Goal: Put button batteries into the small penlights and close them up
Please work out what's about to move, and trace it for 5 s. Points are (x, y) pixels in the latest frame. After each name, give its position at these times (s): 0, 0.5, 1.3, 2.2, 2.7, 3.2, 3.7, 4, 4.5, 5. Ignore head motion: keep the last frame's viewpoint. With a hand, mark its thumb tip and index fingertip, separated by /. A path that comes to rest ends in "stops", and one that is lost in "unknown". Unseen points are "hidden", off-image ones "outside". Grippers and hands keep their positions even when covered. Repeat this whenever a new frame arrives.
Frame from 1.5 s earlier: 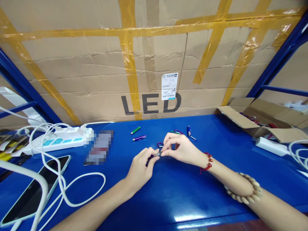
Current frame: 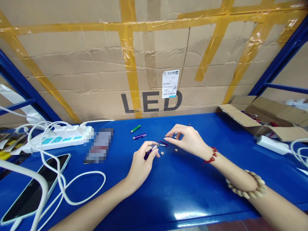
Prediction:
purple penlight: (150, 151) (147, 149) (144, 148) (147, 152) (149, 153) (151, 151) (155, 154) (153, 152) (150, 152) (151, 150)
purple carabiner clip: (163, 144) (163, 144) (160, 150) (158, 154) (161, 153) (162, 143) (161, 145) (161, 145) (160, 146) (162, 145)
silver penlight end cap: (157, 146) (153, 142) (144, 141) (148, 145) (150, 146) (153, 147) (158, 150) (157, 148) hidden hidden
left hand: (158, 148)/(158, 146) (155, 143)/(156, 145) (154, 144)/(148, 150) (155, 148)/(150, 155) (158, 149)/(151, 156) (156, 147)/(155, 157) (160, 152)/(162, 160) (156, 148)/(157, 160) (157, 146)/(159, 152) (158, 147)/(158, 150)
right hand: (166, 138)/(167, 138) (169, 139)/(169, 138) (161, 152)/(160, 152) (158, 158)/(157, 152) (159, 154)/(161, 156) (164, 146)/(161, 140) (163, 148)/(159, 141) (162, 149)/(159, 141) (160, 153)/(153, 141) (165, 147)/(154, 141)

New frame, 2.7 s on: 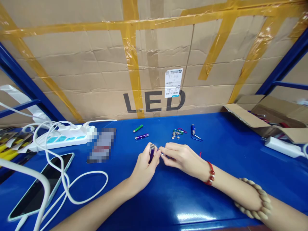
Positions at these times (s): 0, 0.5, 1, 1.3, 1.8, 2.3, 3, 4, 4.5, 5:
purple penlight: (152, 153) (154, 152) (157, 155) (156, 153) (153, 153) (154, 151) (160, 148) (197, 130) (196, 127) (196, 127)
purple carabiner clip: (164, 154) (165, 144) (164, 146) (163, 146) (162, 148) (164, 146) hidden hidden (202, 134) (203, 134)
silver penlight end cap: (153, 146) (156, 147) (161, 150) (159, 148) hidden hidden (165, 144) hidden hidden hidden
left hand: (161, 150)/(154, 156) (159, 148)/(158, 157) (162, 153)/(164, 161) (159, 149)/(159, 161) (159, 147)/(161, 152) (160, 148)/(160, 151) (156, 144)/(155, 146) (159, 151)/(159, 147) (158, 152)/(160, 148) (151, 150)/(150, 138)
right hand: (162, 155)/(164, 157) (166, 146)/(163, 141) (165, 149)/(162, 141) (165, 150)/(162, 142) (163, 154)/(156, 141) (168, 147)/(157, 141) (164, 146)/(163, 144) (197, 125)/(199, 125) (203, 131)/(201, 129) (189, 129)/(187, 128)

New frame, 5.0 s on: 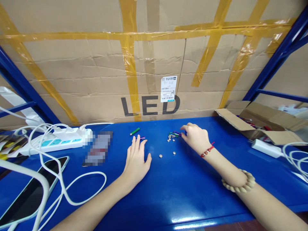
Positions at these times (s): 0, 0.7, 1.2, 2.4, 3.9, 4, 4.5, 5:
purple penlight: (140, 139) (146, 146) (150, 150) (155, 153) (152, 149) stops
left hand: (147, 153)/(147, 140) (148, 151)/(148, 143) (148, 152)/(150, 147) (158, 155)/(159, 155) (155, 150)/(155, 150) stops
right hand: (183, 132)/(182, 131) (169, 142)/(169, 142) (169, 143)/(170, 143) (161, 148)/(158, 147) (170, 141)/(169, 138) (171, 141)/(169, 139) (171, 142)/(169, 143) (170, 145)/(168, 145)

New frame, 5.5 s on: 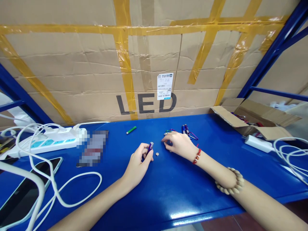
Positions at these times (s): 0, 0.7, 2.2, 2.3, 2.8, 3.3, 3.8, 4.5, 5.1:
silver button battery: (163, 141) (153, 147) (154, 146) (154, 148) hidden hidden hidden hidden hidden
right hand: (167, 143)/(163, 143) (155, 146)/(151, 145) (156, 147)/(156, 143) (156, 150)/(155, 146) (156, 150)/(156, 148) (168, 140)/(167, 136) (170, 140)/(169, 139) (165, 142)/(164, 144) (162, 145)/(164, 145)

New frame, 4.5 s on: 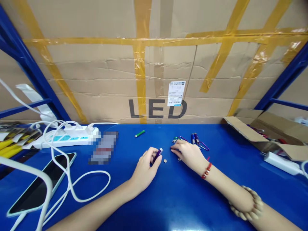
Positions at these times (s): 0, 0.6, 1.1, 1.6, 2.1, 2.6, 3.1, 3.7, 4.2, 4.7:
purple penlight: (157, 155) (156, 154) (157, 158) (159, 158) (159, 157) (153, 161) (157, 166) (148, 155) (150, 156) (156, 156)
silver button battery: hidden (169, 152) (161, 152) (163, 151) (162, 154) hidden hidden hidden hidden hidden
left hand: (161, 155)/(160, 156) (161, 153)/(159, 159) (161, 156)/(159, 165) (161, 157)/(162, 165) (160, 157)/(163, 162) (156, 159)/(157, 161) (163, 169)/(162, 167) (152, 157)/(151, 155) (155, 155)/(154, 157) (159, 154)/(163, 160)
right hand: (173, 149)/(172, 151) (171, 152)/(172, 152) (164, 152)/(161, 153) (165, 154)/(162, 154) (166, 156)/(165, 156) (172, 142)/(170, 140) (175, 143)/(171, 140) (172, 148)/(167, 143) (173, 146)/(167, 145) (166, 150)/(166, 151)

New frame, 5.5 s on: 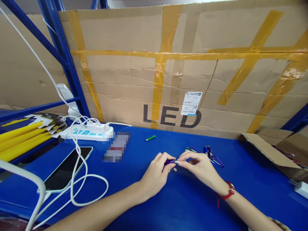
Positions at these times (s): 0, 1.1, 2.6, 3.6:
purple penlight: (169, 162) (173, 171) (170, 170) (168, 163)
silver penlight end cap: (177, 162) (178, 171) (177, 169) (174, 163)
left hand: (172, 162)/(175, 162) (173, 170)/(175, 173) (174, 170)/(172, 172) (171, 165)/(175, 167)
right hand: (177, 161)/(177, 162) (174, 174)/(178, 174) (178, 168)/(178, 170) (174, 163)/(179, 171)

